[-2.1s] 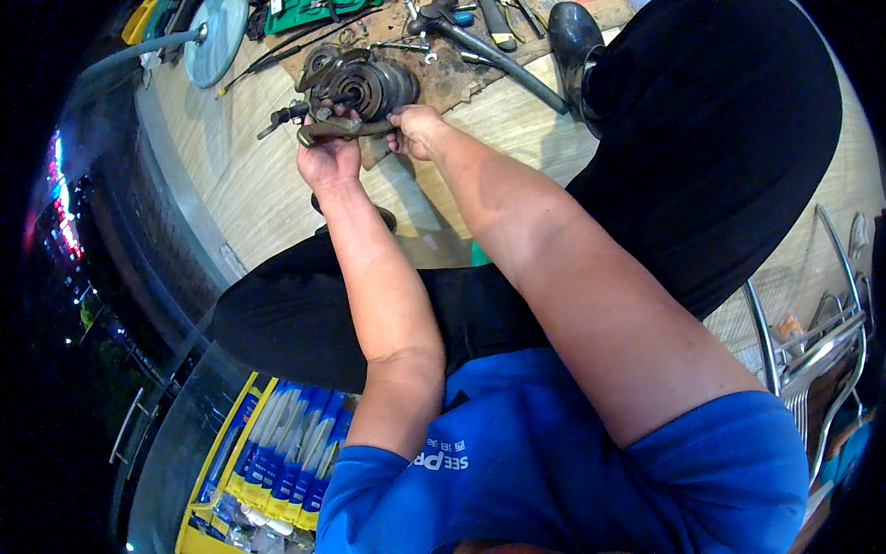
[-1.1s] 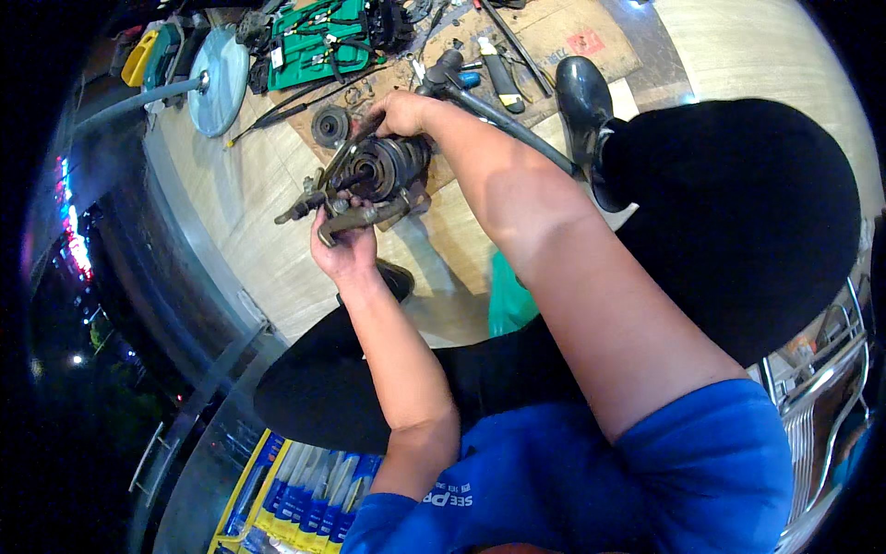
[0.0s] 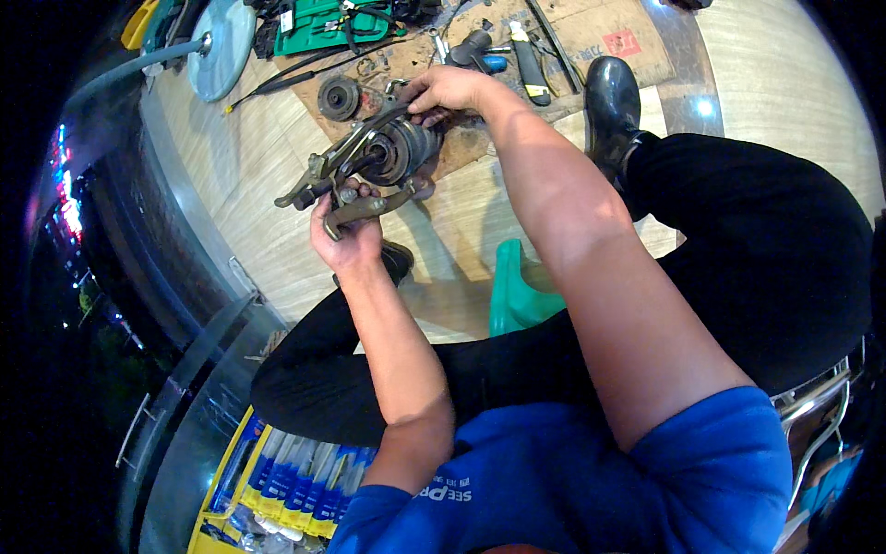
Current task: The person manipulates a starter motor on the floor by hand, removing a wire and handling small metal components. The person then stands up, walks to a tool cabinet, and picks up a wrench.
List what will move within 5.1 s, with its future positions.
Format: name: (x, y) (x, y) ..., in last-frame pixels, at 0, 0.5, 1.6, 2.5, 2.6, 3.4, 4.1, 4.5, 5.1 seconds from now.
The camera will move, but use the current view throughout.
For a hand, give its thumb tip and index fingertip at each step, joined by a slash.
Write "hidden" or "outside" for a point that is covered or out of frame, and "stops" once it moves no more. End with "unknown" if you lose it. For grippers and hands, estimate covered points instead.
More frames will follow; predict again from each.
metal three-jaw gear puller: (336, 183) (340, 175) (370, 131) (375, 128) (375, 127) (351, 148) (344, 161) (355, 143) (360, 138)
left hand: (319, 202)/(335, 177) (334, 191)/(338, 169) (361, 158)/(371, 151) (362, 163)/(368, 156) (362, 163)/(367, 156) (360, 160)/(362, 154) (365, 149)/(368, 145) (359, 154)/(367, 145) (358, 156)/(368, 145)
right hand: (409, 111)/(400, 108) (430, 80)/(427, 78) (363, 138)/(371, 121) (367, 128)/(367, 106) (368, 127)/(368, 105) (305, 115)/(316, 89) (327, 180)/(305, 167) (350, 115)/(351, 93) (411, 201)/(415, 164)

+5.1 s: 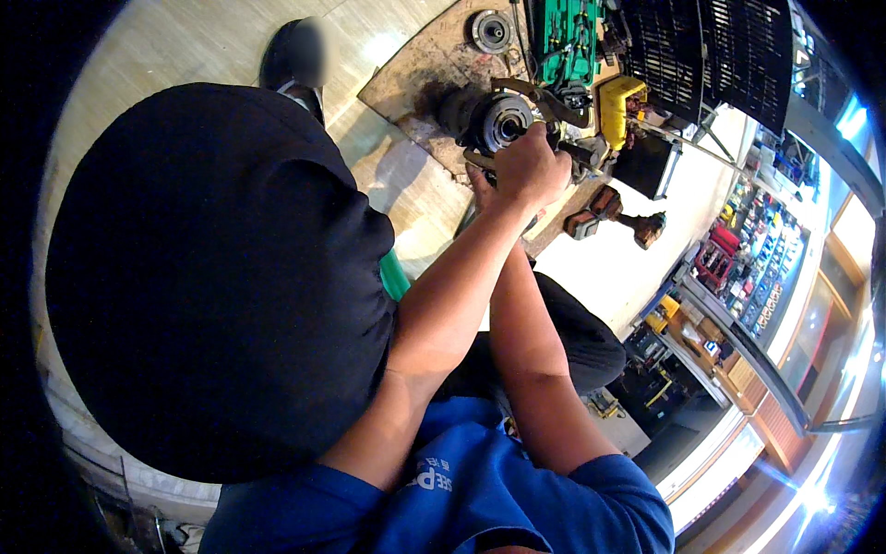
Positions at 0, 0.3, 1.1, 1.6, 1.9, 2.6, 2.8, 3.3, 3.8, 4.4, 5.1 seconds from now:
metal three-jaw gear puller: (556, 141) (560, 143) (560, 143) (559, 141) (557, 139) (558, 138) (558, 139) (549, 126) (530, 115) (523, 102) (509, 95)
left hand: (557, 152)/(539, 138) (559, 154)/(542, 140) (554, 153)/(544, 139) (558, 154)/(541, 137) (560, 154)/(542, 140) (560, 155)/(541, 137) (561, 152)/(539, 136) (550, 143)/(543, 130) (528, 113)/(529, 115) (525, 97)/(522, 97) (530, 108)/(521, 107)
right hand: (469, 165)/(490, 152) (474, 161)/(492, 150) (527, 181)/(537, 177) (588, 166)/(591, 148) (580, 161)/(599, 158) (584, 153)/(603, 159) (583, 151)/(599, 162) (635, 194)/(638, 207) (658, 253)/(652, 249) (668, 153)/(682, 144) (507, 111)/(500, 102)

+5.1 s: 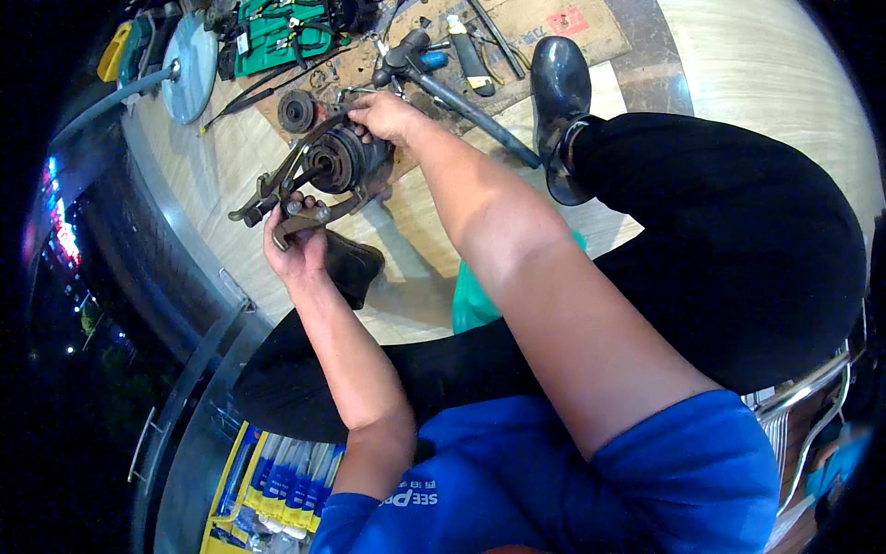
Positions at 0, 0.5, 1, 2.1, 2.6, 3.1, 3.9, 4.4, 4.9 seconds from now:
metal three-jaw gear puller: (287, 194) (286, 191) (295, 189) (295, 156) (289, 168) (295, 161) (286, 172) (294, 166) (305, 153)
left hand: (273, 211)/(286, 194) (274, 211)/(288, 193) (285, 203)/(292, 187) (295, 153)/(320, 145) (290, 163)/(314, 150) (297, 154)/(324, 144) (295, 156)/(319, 145) (303, 143)/(326, 131) (288, 163)/(312, 146)
right hand: (346, 116)/(343, 117) (341, 112)/(344, 113) (326, 68)/(336, 65) (290, 166)/(277, 149) (278, 192)/(273, 162) (284, 191)/(293, 151) (275, 213)/(286, 170) (270, 213)/(288, 175) (420, 194)/(442, 161)

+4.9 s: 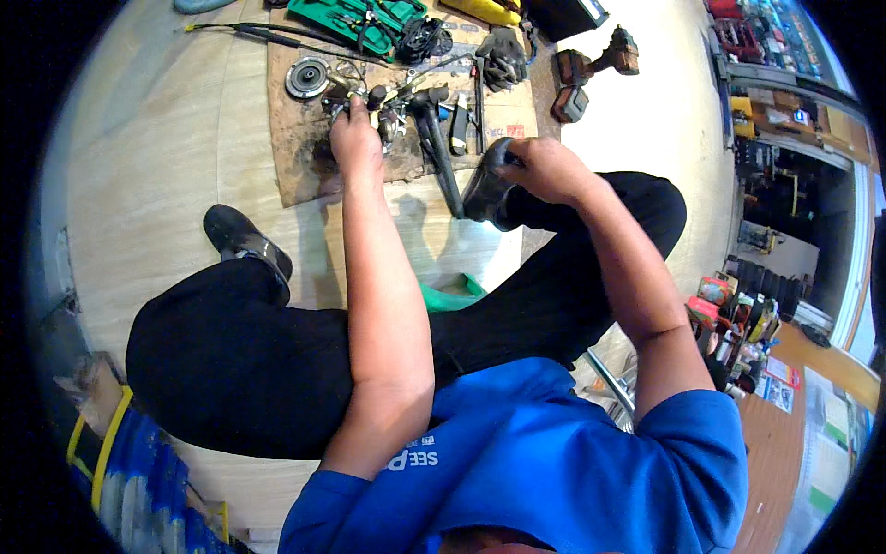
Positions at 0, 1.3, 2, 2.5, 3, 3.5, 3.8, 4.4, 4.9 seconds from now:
metal three-jaw gear puller: (368, 102) (354, 110) (361, 110) (369, 109) (372, 103) (354, 103) (343, 105) (351, 111) (349, 110)
left hand: (355, 97)/(369, 103) (320, 107)/(341, 106) (334, 103)/(352, 91) (339, 99)/(353, 90) (351, 93)/(367, 98) (368, 92)/(367, 98) (369, 90)/(370, 104) (378, 89)/(382, 106) (372, 87)/(379, 105)
right hand: (501, 169)/(517, 159) (580, 158)/(581, 135) (595, 114)/(593, 94) (578, 128)/(580, 115) (493, 131)/(490, 115) (394, 105)/(380, 84) (390, 89)/(399, 78) (396, 103)/(414, 80) (386, 99)/(413, 74)

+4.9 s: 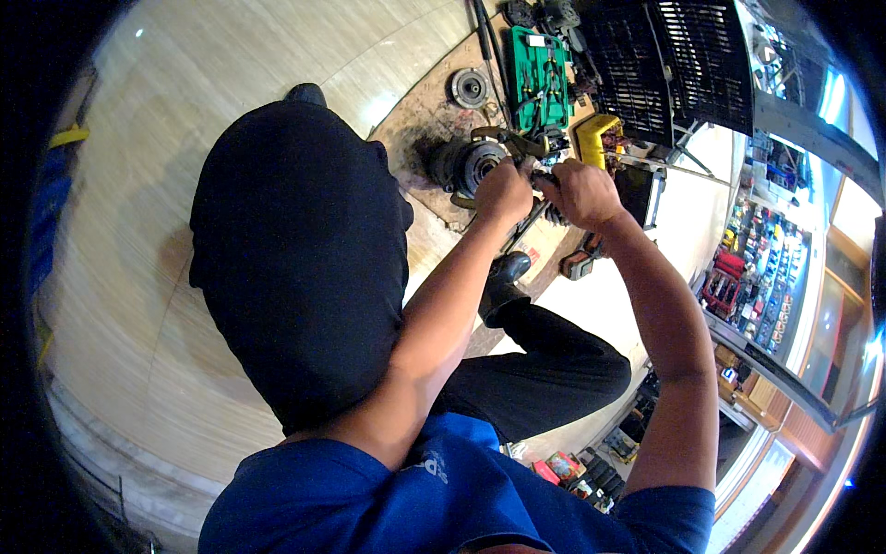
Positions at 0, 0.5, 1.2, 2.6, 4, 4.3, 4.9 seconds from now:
metal three-jaw gear puller: (527, 169) (530, 173) (532, 174) (560, 202) (560, 202) hidden hidden
left hand: (530, 161)/(512, 170) (533, 164)/(514, 176) (534, 167)/(518, 178) (687, 250)/(697, 220) (675, 275)/(662, 246) (681, 296)/(671, 281) (698, 319)/(695, 310)
right hand: (539, 183)/(562, 183) (542, 178)/(561, 195) (543, 186)/(567, 192) (533, 295)/(541, 292) (622, 426)/(611, 425) (565, 501)/(555, 502) (598, 481)/(591, 479)

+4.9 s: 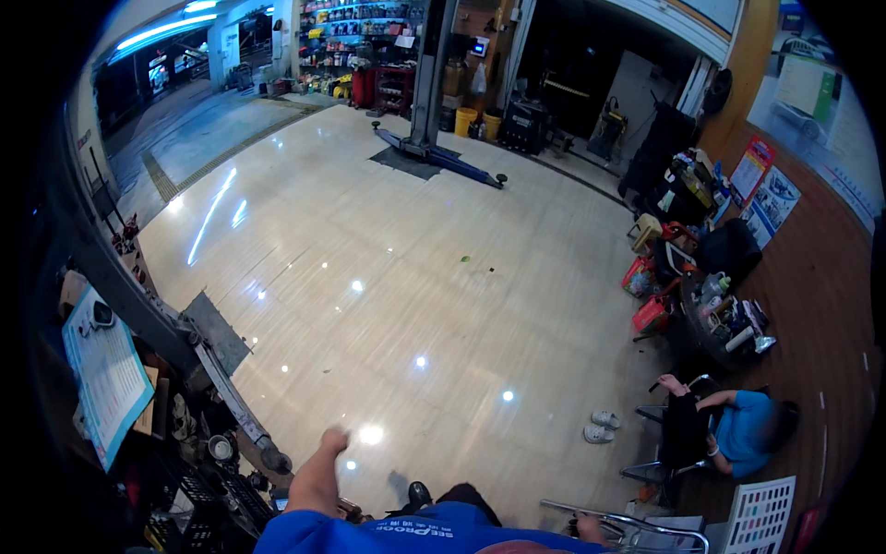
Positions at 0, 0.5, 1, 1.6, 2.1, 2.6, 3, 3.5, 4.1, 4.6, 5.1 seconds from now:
left hand: (369, 436)/(363, 435) (398, 374)/(389, 379) (362, 364)/(364, 372) (362, 220)/(361, 226) (327, 226)/(328, 228) (334, 148)/(332, 152) (333, 157)/(331, 162) (333, 142)/(333, 144) (359, 116)/(358, 119) (356, 110)/(354, 113) (368, 98)/(367, 101)
right hand: (581, 525)/(579, 528) (575, 417)/(575, 424) (530, 309)/(532, 317) (485, 236)/(489, 244) (424, 172)/(426, 177) (417, 168)/(420, 173) (415, 143)/(417, 147) (406, 128)/(408, 132) (413, 120)/(414, 122) (411, 101)/(412, 103) (418, 107)/(421, 109)

